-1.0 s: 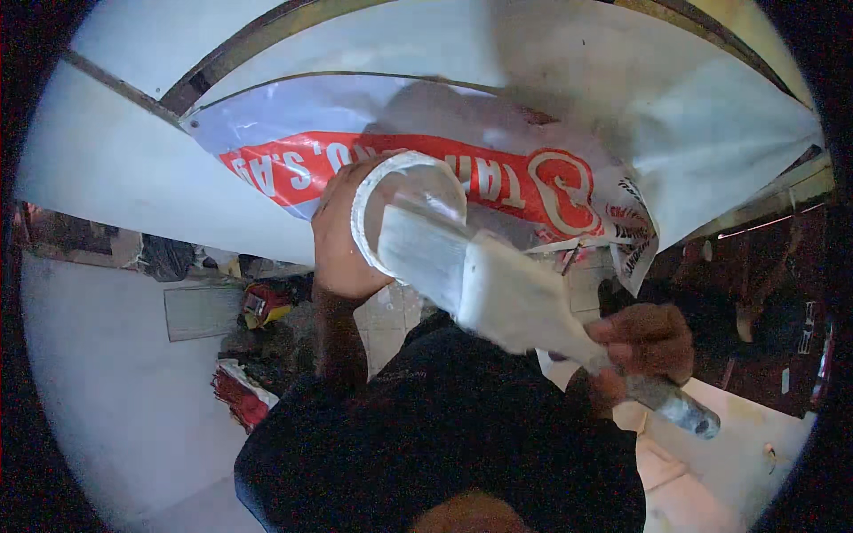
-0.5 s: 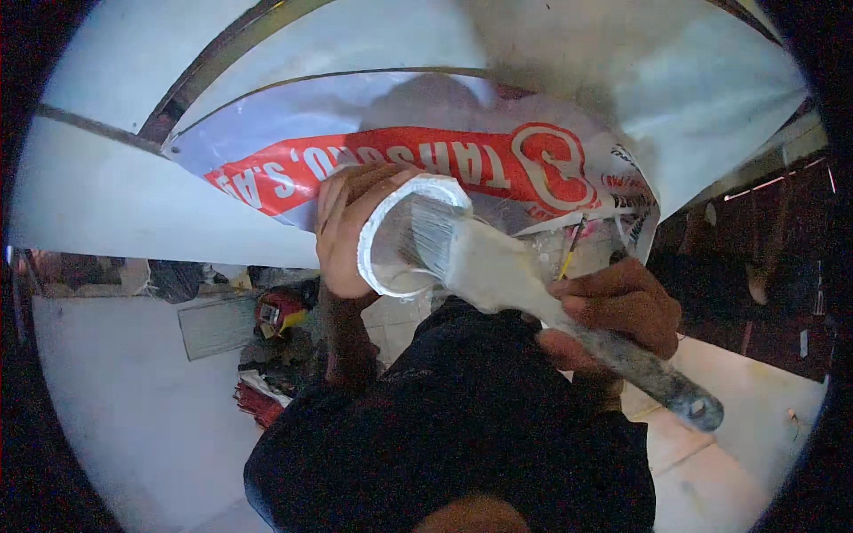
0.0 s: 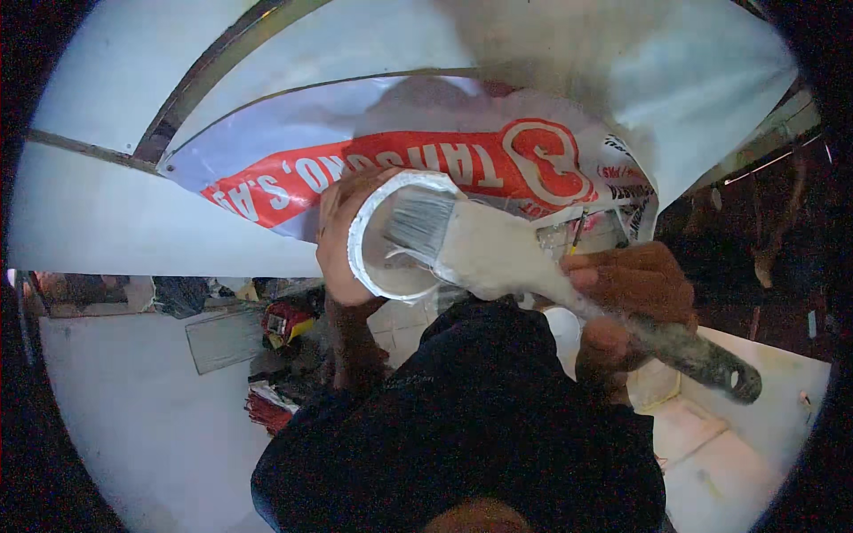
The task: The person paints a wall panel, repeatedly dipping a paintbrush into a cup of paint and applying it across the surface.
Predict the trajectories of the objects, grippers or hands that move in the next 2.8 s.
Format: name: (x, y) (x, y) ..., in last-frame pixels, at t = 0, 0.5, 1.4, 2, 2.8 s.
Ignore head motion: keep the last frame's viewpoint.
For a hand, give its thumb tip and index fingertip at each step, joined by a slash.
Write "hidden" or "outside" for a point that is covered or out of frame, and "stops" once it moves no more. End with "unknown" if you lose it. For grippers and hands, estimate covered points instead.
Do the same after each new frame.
clear plastic paint cup: (404, 235) (418, 244) (419, 247) (417, 251) (431, 256)
paint-covered flat paintbrush: (560, 285) (532, 315) (488, 345) (478, 348) (505, 349)
left hand: (416, 219)/(396, 163) (428, 234)/(416, 180) (417, 235)/(417, 182) (421, 239)/(424, 183) (434, 246)/(448, 196)
right hand: (535, 341)/(561, 279) (539, 361)/(533, 328) (488, 337)/(459, 304) (479, 339)/(456, 299) (498, 327)/(483, 293)

